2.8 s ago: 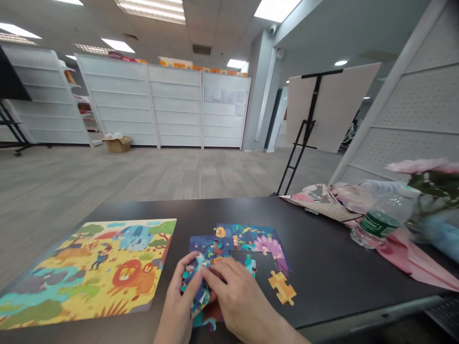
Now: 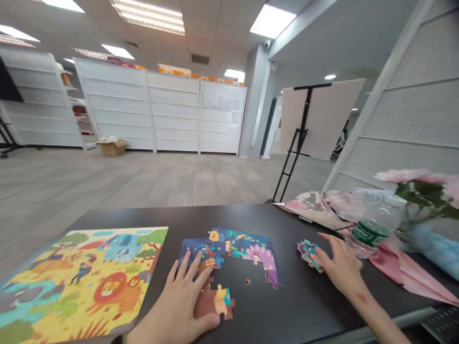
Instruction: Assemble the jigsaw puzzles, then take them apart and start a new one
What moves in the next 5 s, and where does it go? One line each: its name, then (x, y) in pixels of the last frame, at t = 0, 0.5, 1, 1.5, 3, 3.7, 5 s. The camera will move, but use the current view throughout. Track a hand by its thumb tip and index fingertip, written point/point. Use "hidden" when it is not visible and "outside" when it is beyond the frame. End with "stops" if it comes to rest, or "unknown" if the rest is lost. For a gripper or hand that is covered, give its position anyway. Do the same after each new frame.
blue puzzle section with pink peacock: (247, 249) (245, 233) (243, 226) (256, 226) stops
blue and brown bear puzzle pieces: (207, 282) (206, 256) (197, 257) (197, 261) (206, 259) (206, 263) (205, 266)
left hand: (217, 318)/(216, 265) (214, 269)/(217, 241) (202, 255)/(200, 230) (198, 255)/(200, 225) (202, 235)/(205, 229) (195, 232)/(201, 225) (193, 237)/(198, 232)
right hand: (316, 246)/(315, 236) (232, 234)/(233, 221) (245, 228)/(239, 219) (234, 233)/(226, 228) (220, 231)/(222, 223) (219, 236)/(220, 227) (217, 249)/(215, 246)

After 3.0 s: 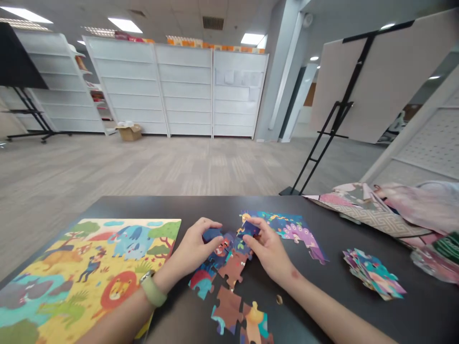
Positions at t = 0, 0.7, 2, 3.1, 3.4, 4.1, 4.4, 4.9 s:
blue puzzle section with pink peacock: (287, 228) (287, 228) (287, 228) (281, 229) (268, 236) (269, 234) (274, 236) (274, 238)
blue and brown bear puzzle pieces: (226, 270) (225, 272) (224, 274) (212, 270) (200, 277) (204, 230) stops
left hand: (220, 237)/(223, 228) (210, 231)/(217, 223) (209, 238)/(215, 232) (224, 267)/(223, 260) (234, 267)/(242, 252) (257, 248)/(262, 227) (262, 248)/(264, 228) (260, 245)/(264, 230)
right hand: (243, 235)/(244, 223) (241, 239)/(241, 227) (238, 254)/(236, 250) (265, 236)/(255, 220) (251, 245)/(243, 231) (268, 224)/(263, 213) (286, 219)/(283, 222) (287, 217)/(284, 224)

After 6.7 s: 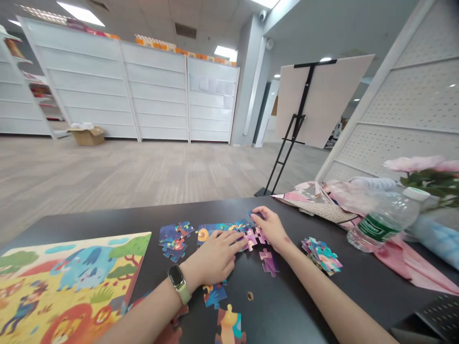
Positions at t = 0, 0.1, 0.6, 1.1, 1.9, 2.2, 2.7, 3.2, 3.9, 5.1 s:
blue puzzle section with pink peacock: (244, 234) (244, 235) (237, 231) (234, 231) (259, 225) (267, 227) stops
left hand: (234, 259)/(252, 245) (234, 259)/(251, 246) (237, 260)/(249, 241) (228, 244)/(227, 224) (224, 238)/(228, 222) (215, 230)/(227, 225) (222, 238)/(231, 228) (223, 242)/(230, 227) (207, 252)/(212, 232) (218, 263)/(227, 234)
right hand: (253, 214)/(252, 214) (254, 213)/(253, 213) (262, 228)/(259, 220) (243, 232)/(234, 221) (248, 235)/(246, 232) (242, 235)/(234, 228) (238, 246)/(231, 233) (245, 221)/(238, 226) (233, 264)/(226, 249) (236, 245)/(231, 239)

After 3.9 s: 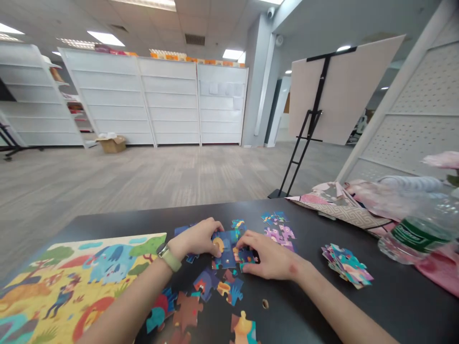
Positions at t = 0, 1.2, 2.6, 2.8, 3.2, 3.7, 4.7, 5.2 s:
clear plastic bag: (369, 198) (369, 198) (387, 199) (387, 199) (306, 179) (252, 239) (228, 247) (221, 242)
left hand: (219, 255)/(224, 235) (231, 266)/(239, 237) unknown
right hand: (246, 269)/(239, 253) (248, 249)/(243, 242) (344, 205)/(350, 200) (343, 204)/(349, 198) (324, 202)/(312, 189) (292, 257)/(281, 259) (315, 258)/(313, 232) (346, 274)/(332, 249)

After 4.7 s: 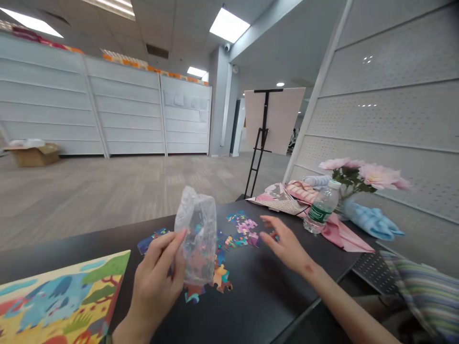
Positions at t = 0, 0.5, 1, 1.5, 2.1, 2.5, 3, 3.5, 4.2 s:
stack of teal puzzle pieces: (284, 242) (283, 242) (272, 245) (230, 296) (183, 275) hidden hidden hidden hidden
clear plastic bag: (196, 237) (190, 236) (153, 268) (163, 294) (192, 284) (106, 276) (77, 297) stops
blue and brown bear puzzle pieces: hidden hidden hidden hidden hidden hidden hidden (171, 250) (186, 265)
left hand: (177, 250)/(187, 230) (159, 245)/(171, 225) (168, 287)/(190, 258) (204, 310)/(222, 263) (161, 278)/(174, 232) (80, 231)/(74, 192) (168, 262)/(180, 236) (168, 249)/(172, 237) (178, 266)/(186, 245)
right hand: (262, 240)/(261, 221) (284, 248)/(277, 234) (275, 257)/(271, 243) (216, 322)/(214, 303) (180, 290)/(167, 273) (213, 239)/(203, 240) (204, 246)/(196, 248) (207, 245)/(200, 249) (197, 258)/(193, 255)

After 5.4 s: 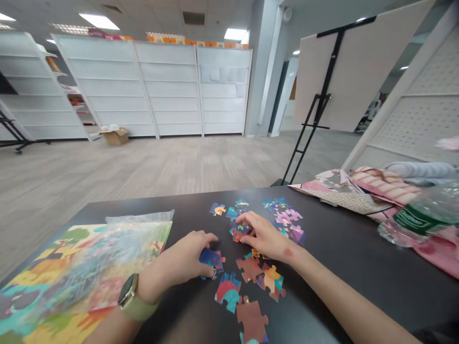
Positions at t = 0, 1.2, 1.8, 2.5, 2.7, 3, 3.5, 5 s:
blue and brown bear puzzle pieces: (212, 261) (226, 285) (259, 329) (255, 303) (243, 287) (235, 275) (239, 270) (280, 253)
left hand: (211, 275)/(219, 247) (227, 304)/(233, 287) outside/(259, 323) (253, 328)/(266, 288) (245, 315)/(259, 280) (233, 302)/(248, 256) (235, 305)/(237, 227) (245, 324)/(248, 271)
right hand: (244, 239)/(237, 225) (257, 265)/(242, 258) (259, 271)/(242, 250) (283, 298)/(265, 265) (274, 275)/(258, 246) (267, 272)/(252, 237) (243, 280)/(239, 269) (268, 256)/(272, 232)

